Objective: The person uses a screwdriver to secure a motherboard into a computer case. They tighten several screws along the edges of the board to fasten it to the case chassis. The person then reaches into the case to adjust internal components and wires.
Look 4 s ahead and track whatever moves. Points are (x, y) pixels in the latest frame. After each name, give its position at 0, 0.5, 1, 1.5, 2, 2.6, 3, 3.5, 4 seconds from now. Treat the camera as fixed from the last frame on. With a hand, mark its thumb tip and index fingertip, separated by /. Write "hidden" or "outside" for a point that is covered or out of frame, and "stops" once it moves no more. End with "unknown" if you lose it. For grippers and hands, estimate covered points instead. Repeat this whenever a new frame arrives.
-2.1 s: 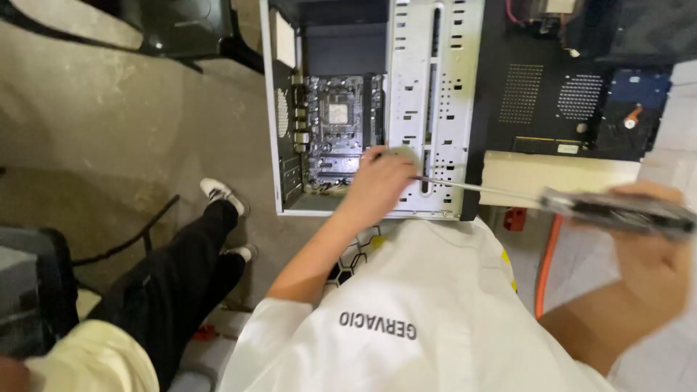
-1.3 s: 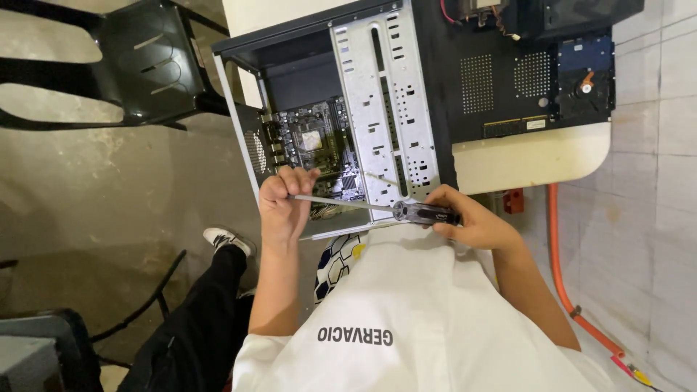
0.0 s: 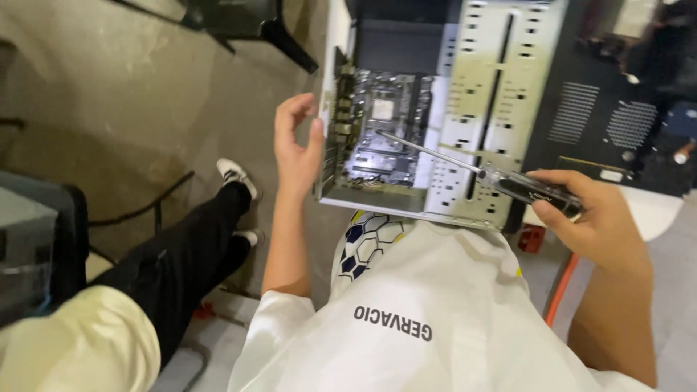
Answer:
long screwdriver with black and clear handle: (487, 175) (384, 175) (369, 176) (365, 178) (333, 174) (334, 177) (340, 186) stops
small metal screw: (379, 132) (333, 168) (330, 172) hidden hidden hidden hidden hidden hidden
left hand: (315, 119)/(312, 100) (312, 149)/(312, 135) (316, 157)/(317, 144) (318, 155)/(320, 141) (350, 188)/(340, 157) (351, 185)/(341, 164) (347, 211)/(350, 169) (351, 187)/(338, 179) (338, 201)/(341, 162)
right hand: (537, 204)/(533, 178) (398, 185)/(398, 168) (378, 189)/(376, 170) (376, 191)/(374, 172) (312, 184)/(340, 159) (316, 196)/(342, 168) (340, 204)/(343, 188) (319, 194)/(355, 182) (341, 193)/(339, 181)

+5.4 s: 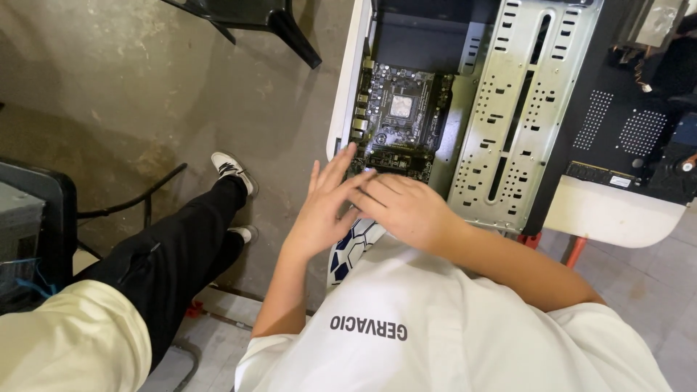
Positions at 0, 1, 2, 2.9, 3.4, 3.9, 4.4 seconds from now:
long screwdriver with black and clear handle: (364, 183) (356, 168) (343, 188) (346, 177) (339, 182) (339, 178) (343, 171)
left hand: (360, 211)/(373, 171) (363, 182)/(357, 164) (368, 190)/(355, 166) (345, 189)/(358, 160) (362, 196)/(359, 156) (359, 175)/(342, 163) (352, 180)/(345, 154)
right hand: (357, 214)/(354, 194) (344, 190)/(362, 156) (330, 192)/(352, 177) (351, 205)/(349, 181) (352, 200)/(342, 196) (353, 191)/(346, 175) (350, 197)/(344, 180)

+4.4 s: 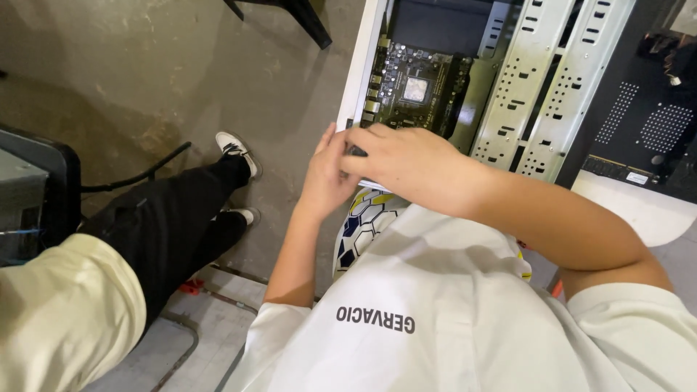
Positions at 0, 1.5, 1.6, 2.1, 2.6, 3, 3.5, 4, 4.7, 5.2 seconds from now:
long screwdriver with black and clear handle: (355, 152) (352, 162) (351, 167) (354, 173) (351, 171) (354, 173) (357, 174) (364, 167) (369, 165) hidden
left hand: (363, 163)/(357, 135) (380, 166)/(355, 133) (368, 168)/(361, 129) (382, 178)/(372, 130) (376, 179)/(365, 136) (373, 169)/(375, 137) (372, 176)/(368, 126) (358, 180)/(361, 119) (387, 181)/(372, 141) (386, 180)/(387, 159)
right hand: (363, 179)/(357, 161) (362, 183)/(359, 167) (358, 171)/(361, 153) (364, 172)/(363, 157) (352, 168)/(364, 153) (378, 164)/(371, 154) (364, 167)/(362, 159) (372, 168)/(370, 170) (393, 168)/(381, 171) (371, 183)/(363, 176)

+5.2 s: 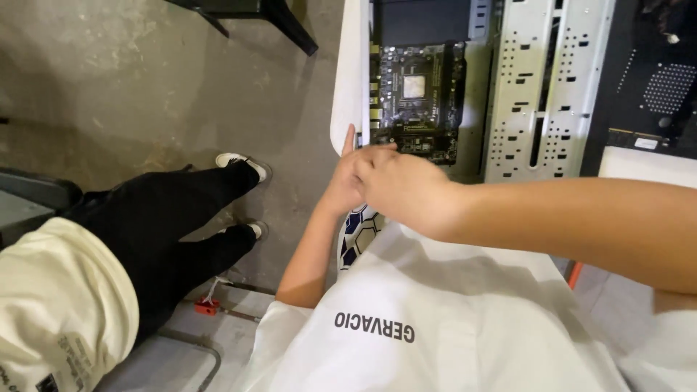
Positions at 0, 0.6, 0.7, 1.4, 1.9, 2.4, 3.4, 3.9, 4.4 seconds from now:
left hand: (397, 179)/(395, 158) (370, 161)/(376, 142) (379, 160)/(374, 133) (387, 166)/(381, 148) (383, 176)/(374, 153) (384, 180)/(365, 152) (378, 182)/(368, 158) (385, 179)/(372, 156) (382, 179)/(375, 158)
right hand: (384, 183)/(375, 178) (351, 166)/(376, 161) (399, 178)/(368, 127) (375, 165)/(368, 156) (365, 173)/(383, 163) (361, 189)/(383, 159) (366, 178)/(365, 168) (376, 194)/(372, 175) (375, 203)/(374, 172)

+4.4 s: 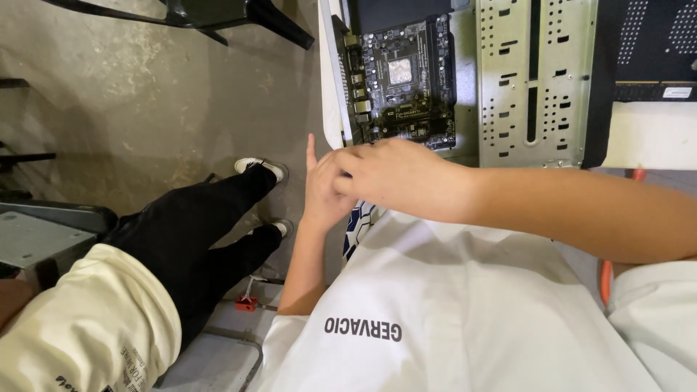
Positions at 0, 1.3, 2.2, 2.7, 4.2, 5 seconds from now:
long screwdriver with black and clear handle: (344, 174) (345, 173) (417, 145) (479, 117) (367, 147) (364, 146)
left hand: (369, 176)/(358, 156) (367, 172)/(360, 156) (362, 151)/(370, 134) (398, 145)/(395, 118) (341, 151)/(346, 133) (342, 152)/(346, 134)
right hand: (360, 203)/(352, 173) (360, 178)/(350, 171) (400, 174)/(435, 137) (505, 114)/(516, 64) (364, 174)/(371, 147) (362, 168)/(365, 136)

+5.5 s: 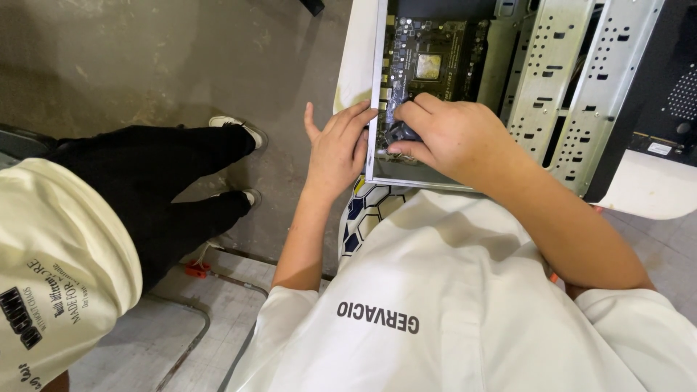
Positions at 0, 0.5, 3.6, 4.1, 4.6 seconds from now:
long screwdriver with black and clear handle: (401, 131) (399, 136) hidden (594, 115) (613, 95)
left hand: (366, 131)/(377, 111) (366, 131)/(377, 111) (409, 142)/(404, 135) (409, 140)/(404, 136) (421, 158)/(411, 154)

